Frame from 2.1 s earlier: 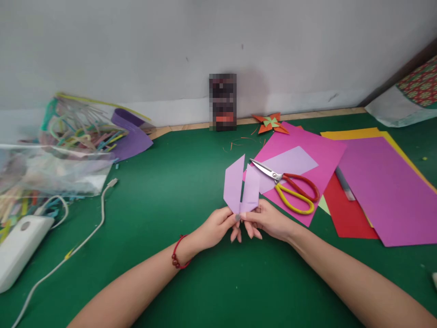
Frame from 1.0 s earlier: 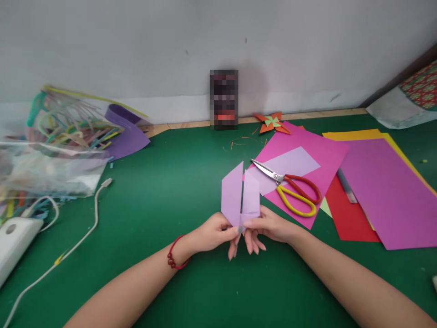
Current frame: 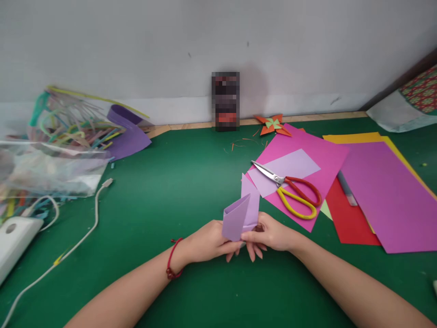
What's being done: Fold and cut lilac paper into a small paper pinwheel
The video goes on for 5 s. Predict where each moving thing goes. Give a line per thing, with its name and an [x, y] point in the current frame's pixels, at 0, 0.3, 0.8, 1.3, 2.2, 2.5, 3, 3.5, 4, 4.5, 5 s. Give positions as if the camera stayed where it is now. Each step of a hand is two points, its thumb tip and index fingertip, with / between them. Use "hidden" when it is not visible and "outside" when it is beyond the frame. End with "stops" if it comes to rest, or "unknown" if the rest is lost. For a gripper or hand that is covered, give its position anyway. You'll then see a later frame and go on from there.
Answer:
folded lilac paper: [242, 211] [242, 215] [244, 234] [244, 231] [244, 201] [242, 205] [243, 212] [238, 199] [240, 200] [242, 205] [237, 209]
left hand: [243, 245]/[241, 255] [242, 247]/[239, 259] [244, 260]/[224, 268] [243, 261]/[229, 268] [243, 232]/[242, 248] [242, 239]/[246, 254] [240, 246]/[247, 256] [240, 225]/[246, 231] [244, 230]/[243, 246] [242, 239]/[233, 255] [238, 236]/[241, 247]
right hand: [239, 237]/[242, 247] [238, 242]/[240, 248] [240, 258]/[247, 263] [240, 255]/[245, 261] [242, 224]/[241, 240] [241, 229]/[245, 246] [240, 236]/[241, 248] [240, 221]/[243, 238] [242, 226]/[245, 240] [240, 234]/[243, 245] [243, 233]/[247, 248]

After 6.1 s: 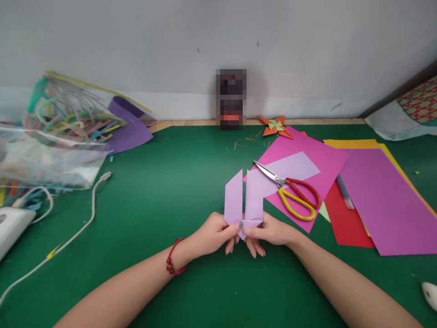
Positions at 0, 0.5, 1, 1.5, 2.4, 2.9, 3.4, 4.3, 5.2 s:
folded lilac paper: [244, 204] [237, 192] [238, 191] [239, 191] [237, 215] [242, 233] [242, 226] [241, 223] [241, 227]
left hand: [243, 223]/[233, 249] [238, 215]/[240, 222] [236, 211]/[238, 207] [235, 207]/[233, 209] [226, 226]/[230, 218] [253, 218]/[243, 226] [247, 229]/[240, 229] [246, 226]/[239, 221] [250, 239]/[246, 212]
right hand: [242, 233]/[241, 240] [243, 208]/[242, 229] [241, 210]/[244, 231] [239, 212]/[244, 238] [246, 235]/[260, 236] [253, 246]/[265, 236] [251, 228]/[264, 223] [256, 225]/[247, 212] [256, 221]/[246, 213]

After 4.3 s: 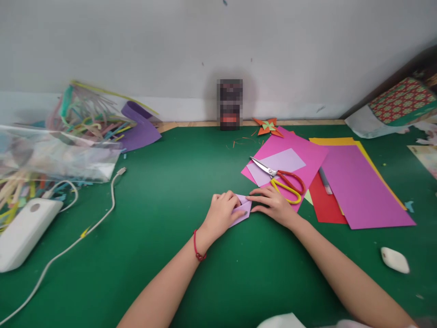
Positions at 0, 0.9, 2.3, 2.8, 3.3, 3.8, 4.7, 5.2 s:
folded lilac paper: [240, 208] [240, 211] [240, 207] [239, 209] [236, 208] [229, 216] [232, 223] [230, 226]
left hand: [244, 210]/[239, 207] [248, 220]/[244, 199] [239, 217]/[242, 200] [240, 219]/[243, 203] [234, 212]/[233, 197] [229, 211]/[223, 201] [228, 209]/[229, 208] [229, 209]/[229, 209]
right hand: [252, 209]/[245, 199] [253, 205]/[244, 200] [256, 201]/[248, 200] [249, 203]/[244, 202] [247, 202]/[245, 201] [238, 202]/[236, 194] [242, 208]/[230, 213] [237, 219]/[229, 206]

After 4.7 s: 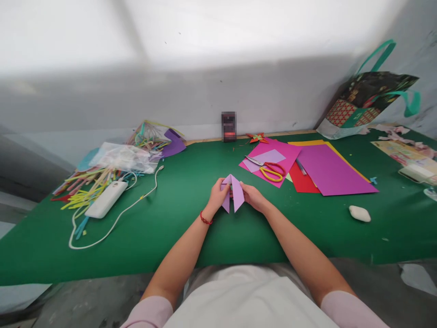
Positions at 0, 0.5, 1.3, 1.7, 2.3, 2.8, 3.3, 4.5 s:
folded lilac paper: [232, 193] [231, 196] [234, 205] [236, 205] [236, 203] [238, 200] [238, 205] [238, 211]
left hand: [228, 184]/[229, 183] [229, 184]/[230, 185] [240, 193]/[236, 194] [238, 188]/[238, 188] [234, 186]/[233, 186] [232, 185]/[233, 184] [236, 188]/[234, 196] [239, 191]/[232, 200]
right hand: [237, 182]/[231, 187] [234, 188]/[230, 184] [239, 184]/[237, 193] [239, 186]/[233, 187] [239, 185]/[234, 185] [240, 184]/[235, 184] [240, 187]/[235, 188] [242, 194]/[242, 195]

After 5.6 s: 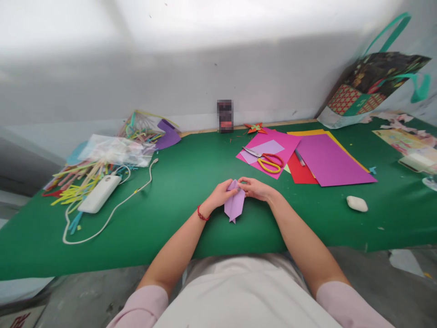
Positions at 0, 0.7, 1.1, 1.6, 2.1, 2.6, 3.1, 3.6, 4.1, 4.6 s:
left hand: [238, 189]/[231, 191] [237, 189]/[232, 190] [237, 188]/[230, 189] [234, 185]/[227, 187] [233, 186]/[226, 187] [232, 185]/[227, 188] [230, 178]/[224, 189] [231, 181]/[221, 192] [234, 185]/[225, 194] [234, 184]/[229, 193]
right hand: [238, 185]/[238, 185] [231, 182]/[238, 189] [234, 182]/[240, 193] [233, 184]/[237, 190] [233, 184]/[237, 192] [233, 184]/[238, 191] [230, 187]/[239, 195] stops

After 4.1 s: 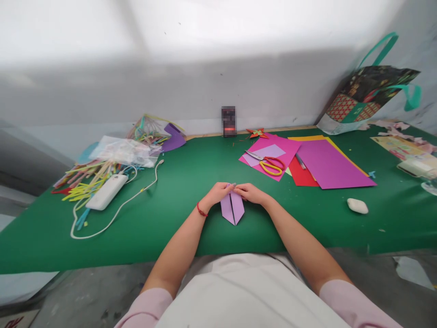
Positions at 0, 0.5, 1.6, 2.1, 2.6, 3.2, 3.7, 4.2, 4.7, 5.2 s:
folded lilac paper: [232, 206] [235, 206] [237, 213] [236, 212] [236, 212] [236, 207] [235, 207] [235, 204] [236, 198] [223, 176]
left hand: [237, 185]/[228, 194] [237, 184]/[232, 193] [240, 192]/[234, 200] [239, 191]/[232, 200] [239, 190]/[231, 199] [235, 184]/[228, 194] [234, 182]/[228, 194] [233, 180]/[229, 191] [232, 178]/[225, 188] [220, 181]/[224, 174]
right hand: [232, 190]/[238, 197] [233, 190]/[240, 195] [241, 201]/[246, 205] [234, 200]/[247, 204] [234, 199]/[246, 203] [234, 191]/[240, 200] [233, 190]/[243, 194] [233, 187]/[243, 194] [233, 185]/[243, 190] [252, 166]/[243, 176]

